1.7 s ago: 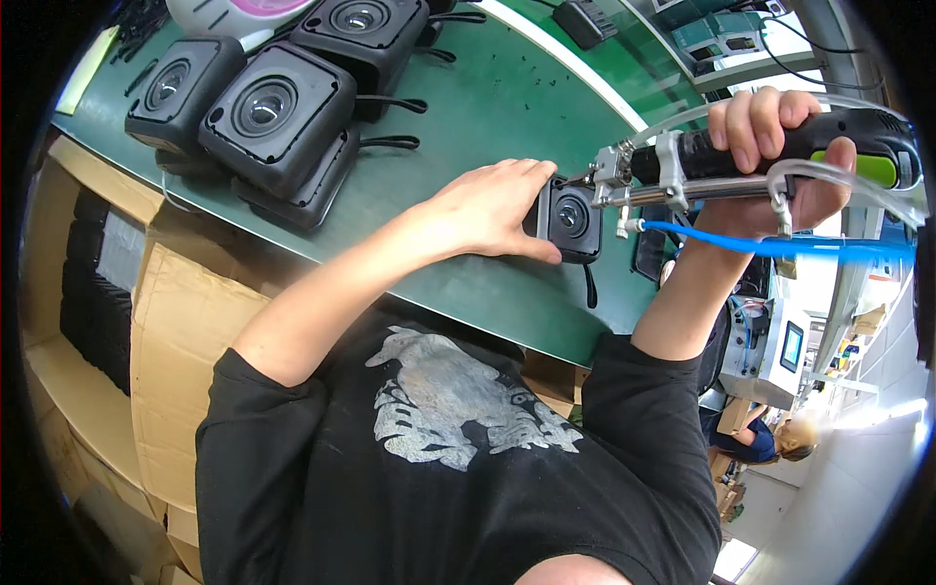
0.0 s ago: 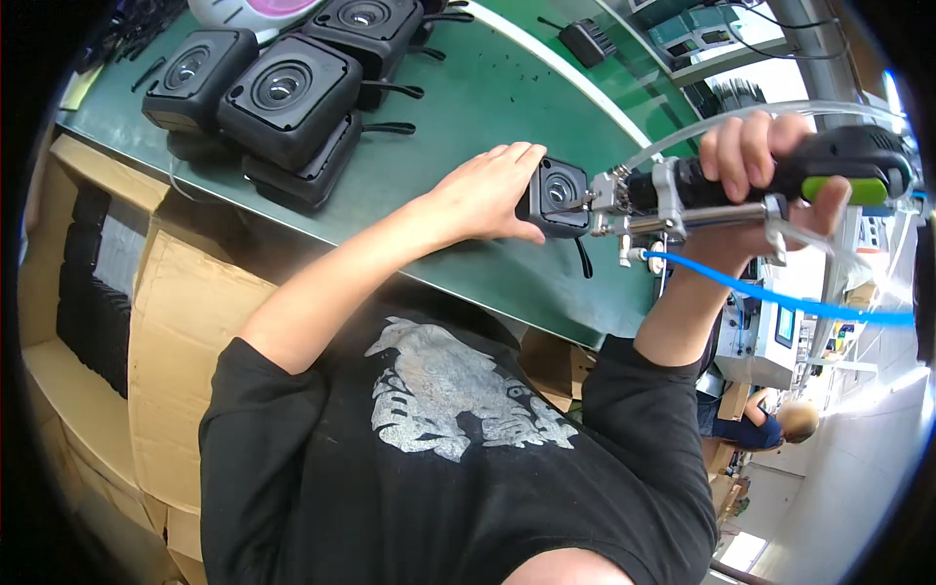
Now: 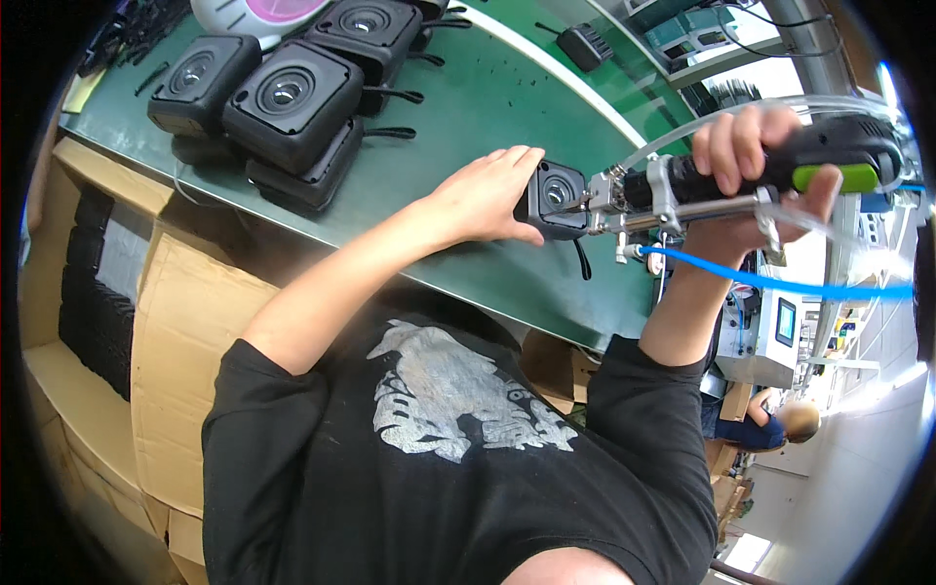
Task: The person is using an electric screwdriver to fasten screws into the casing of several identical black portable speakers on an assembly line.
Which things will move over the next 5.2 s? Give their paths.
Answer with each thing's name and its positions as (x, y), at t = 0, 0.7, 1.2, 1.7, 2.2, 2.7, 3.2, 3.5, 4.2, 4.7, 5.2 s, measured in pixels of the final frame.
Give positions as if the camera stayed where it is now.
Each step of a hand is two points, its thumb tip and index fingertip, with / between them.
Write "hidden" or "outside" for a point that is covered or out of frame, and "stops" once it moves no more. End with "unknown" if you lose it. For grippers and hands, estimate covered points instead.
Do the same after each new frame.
black and green electric screwdriver: (739, 173) (754, 177) (720, 178) (808, 162) (789, 127) (770, 91) (780, 99) (779, 101) (774, 140) (758, 134) (758, 142)
black portable speaker with strap: (554, 197) (551, 198) (555, 201) (553, 201) (647, 89) (670, 121) (676, 131) (676, 131) hidden hidden hidden
black portable speaker with strap: (584, 45) (584, 45) (584, 45) (584, 45) (584, 45) (584, 45) (676, 115) (698, 126) (544, 169) (514, 191) (534, 197)
left hand: (535, 238)/(537, 153) (528, 177)/(545, 120) (530, 236)/(548, 159) (527, 231)/(562, 154) (608, 121)/(639, 64) (652, 128)/(666, 90) (587, 85)/(630, 81) (604, 93)/(643, 81) (556, 209)/(536, 113) (501, 239)/(483, 136) (535, 243)/(547, 143)
right hand: (848, 196)/(782, 145) (868, 217)/(805, 145) (831, 210)/(760, 149) (905, 195)/(868, 114) (801, 124)/(771, 95) (793, 119)/(758, 81) (793, 130)/(768, 83) (790, 129)/(764, 94) (804, 128)/(765, 93) (825, 105)/(785, 69) (857, 145)/(811, 102)

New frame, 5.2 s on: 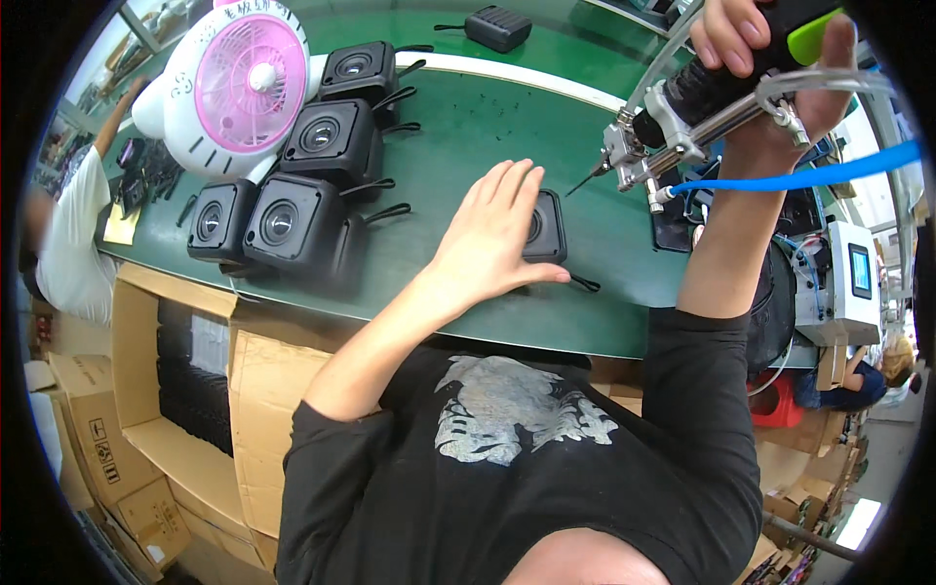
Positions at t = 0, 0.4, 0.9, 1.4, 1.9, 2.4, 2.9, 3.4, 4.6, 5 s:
black and green electric screwdriver: (727, 91) (697, 73) (661, 84) (760, 156) (718, 181) (782, 134) (681, 64) (663, 71) (706, 155) (653, 168)
left hand: (552, 272)/(531, 172) (544, 269)/(533, 185) (543, 267)/(538, 190) (546, 267)/(535, 195) (545, 266)/(536, 194) (575, 260)/(561, 167) (543, 267)/(518, 186) stops

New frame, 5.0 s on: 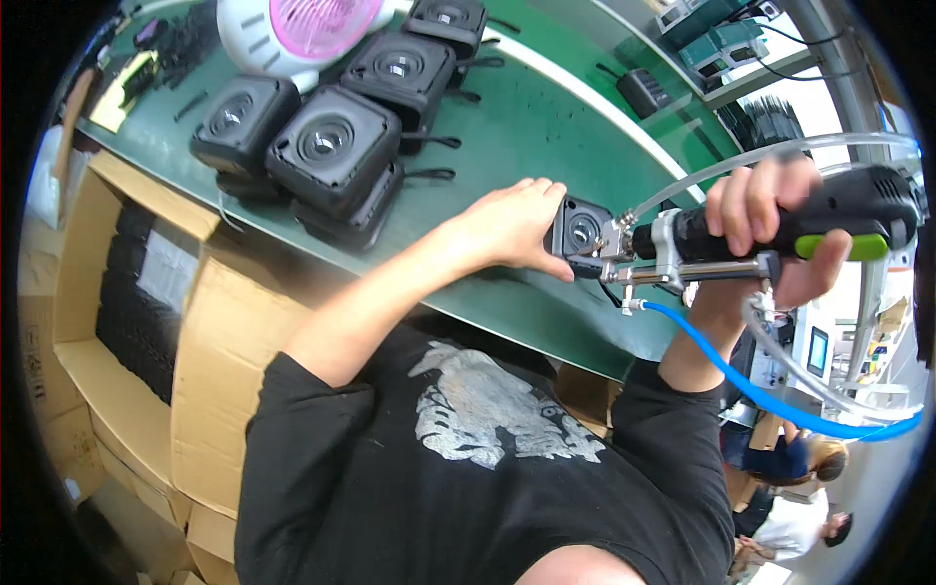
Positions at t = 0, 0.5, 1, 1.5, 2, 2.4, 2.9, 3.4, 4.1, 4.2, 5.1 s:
black and green electric screwdriver: (746, 227) (818, 183) (783, 117) (804, 145) (812, 147) (792, 209) (764, 203) (797, 184) (760, 185) (765, 182) (774, 185)
black portable speaker with strap: (581, 234) (616, 247) (625, 60) (658, 82) stops
black portable speaker with strap: (642, 92) (642, 92) (642, 92) (642, 114) (675, 115) (666, 147) (564, 240) (573, 248) (576, 252) stops
left hand: (561, 274)/(557, 197) (575, 271)/(607, 195) (609, 57)/(587, 6) (626, 107)/(679, 119) (668, 128)/(699, 113) (664, 191)/(687, 110) (550, 280)/(553, 192) (555, 282)/(580, 203) (556, 281)/(583, 207) (558, 279)/(586, 207) (566, 285)/(577, 214)
right hand: (857, 258)/(791, 188) (846, 159)/(809, 141) (780, 147)/(767, 127) (818, 178)/(780, 153) (815, 196)/(787, 157) (801, 186)/(783, 164) (803, 181)/(773, 154) (900, 228)/(847, 154) (843, 203)/(784, 155) (865, 209)/(806, 145) (889, 226)/(833, 156)

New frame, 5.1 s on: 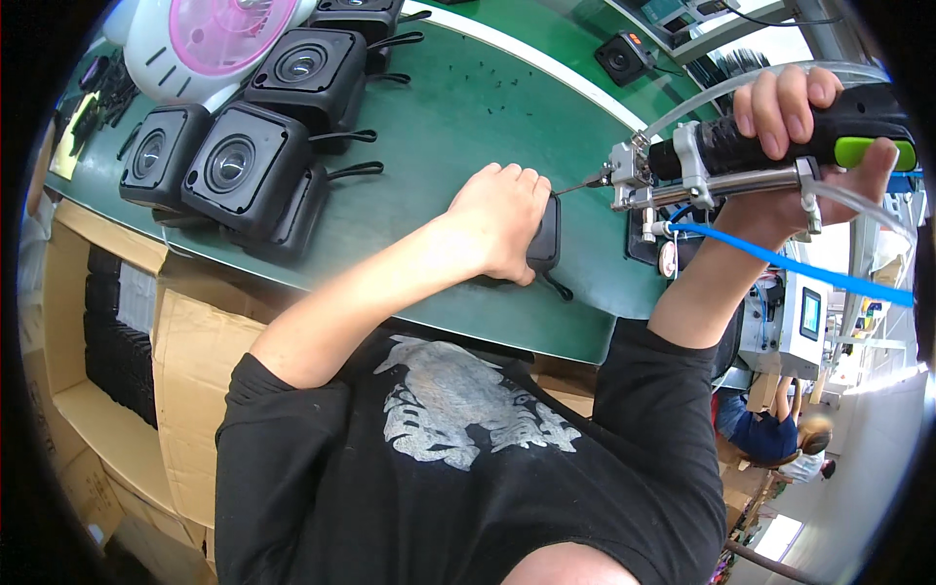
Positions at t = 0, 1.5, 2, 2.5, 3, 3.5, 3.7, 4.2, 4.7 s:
black and green electric screwdriver: (753, 143) (798, 197) (806, 186) (781, 206) (736, 208) (812, 175) (780, 141) (708, 102) (776, 139)
black portable speaker with strap: (537, 234) (537, 208) stops
left hand: (524, 268)/(530, 189) (520, 233)/(550, 165) (525, 238)/(550, 160) (523, 241)/(552, 163) (522, 240)/(552, 167) (533, 251)/(531, 154) (518, 252)/(517, 158) stops
right hand: (899, 198)/(827, 107) (904, 249)/(872, 165) unknown

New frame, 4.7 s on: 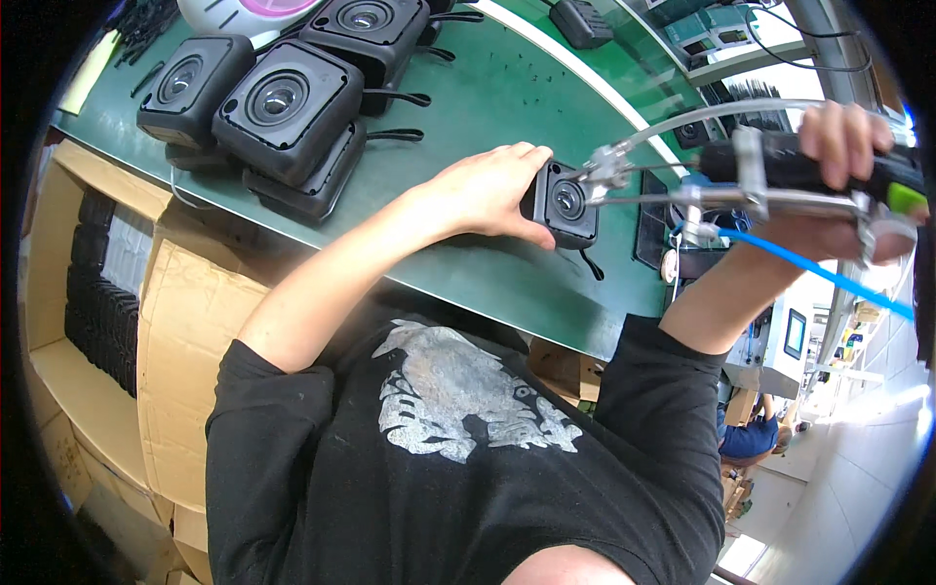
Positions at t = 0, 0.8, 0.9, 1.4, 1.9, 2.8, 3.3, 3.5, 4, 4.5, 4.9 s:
black and green electric screwdriver: (797, 164) (737, 193) (760, 187) (803, 165) (827, 157) (826, 154) (826, 147) (826, 150) (831, 154) (821, 135) (802, 153)
black portable speaker with strap: (562, 205) (563, 203) (564, 205) (597, 202) (679, 125) (764, 180) (742, 159) (714, 138) (711, 151) stops
black portable speaker with strap: (581, 23) (581, 23) (581, 23) (581, 23) (581, 23) (581, 23) (581, 23) (581, 23) (672, 103) (731, 121) (592, 195)
left hand: (543, 241)/(544, 156) (541, 244)/(545, 159) (541, 246)/(545, 157) (538, 230)/(592, 160) (597, 126)/(645, 50) (684, 168)/(743, 139) (682, 143)/(724, 118) (676, 134)/(698, 97) (589, 63)/(625, 77) (653, 103)/(695, 57) (538, 230)/(536, 125)
right hand: (919, 262)/(889, 156) (870, 241)/(801, 163) (867, 237)/(801, 160) (841, 121)/(820, 115) (850, 177)/(814, 113) (851, 204)/(816, 113) (845, 199)/(812, 108) (847, 199)/(817, 130) (850, 204)/(814, 129) (825, 175)/(814, 123) (826, 130)/(804, 104)

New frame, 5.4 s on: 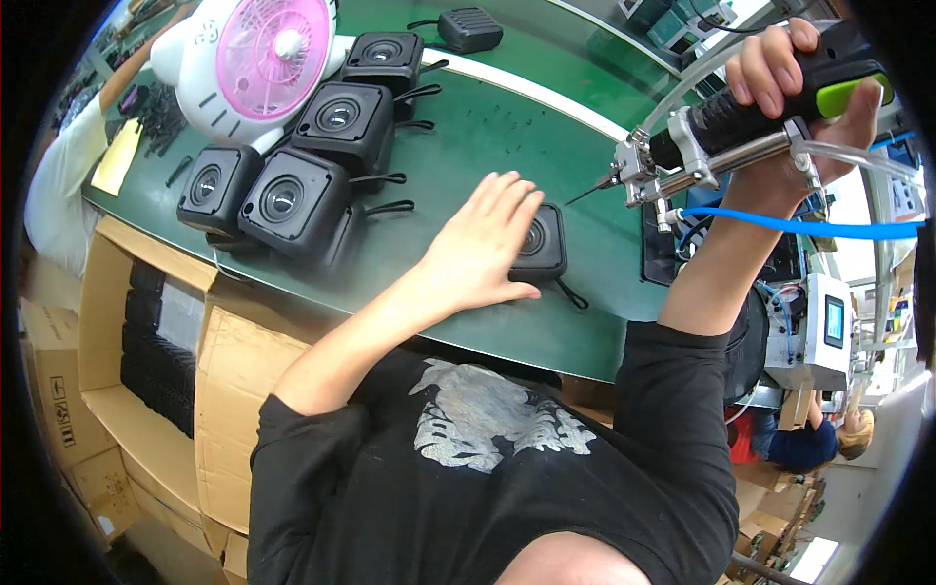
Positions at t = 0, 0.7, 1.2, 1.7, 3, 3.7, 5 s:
black and green electric screwdriver: (739, 114) (680, 123) (776, 220) (749, 225) (764, 241) (746, 226) (743, 153)
left hand: (528, 285)/(539, 193) (523, 277)/(534, 201) (527, 273)/(534, 197) (528, 272)/(535, 197) (566, 278)/(565, 265) (543, 273)/(558, 193) (539, 283)/(519, 189)
right hand: (889, 130)/(801, 45) (753, 80)/(707, 76) (908, 317)/(879, 175) (895, 291)/(842, 168) (879, 343)/(857, 201) (878, 328)/(849, 183) unknown

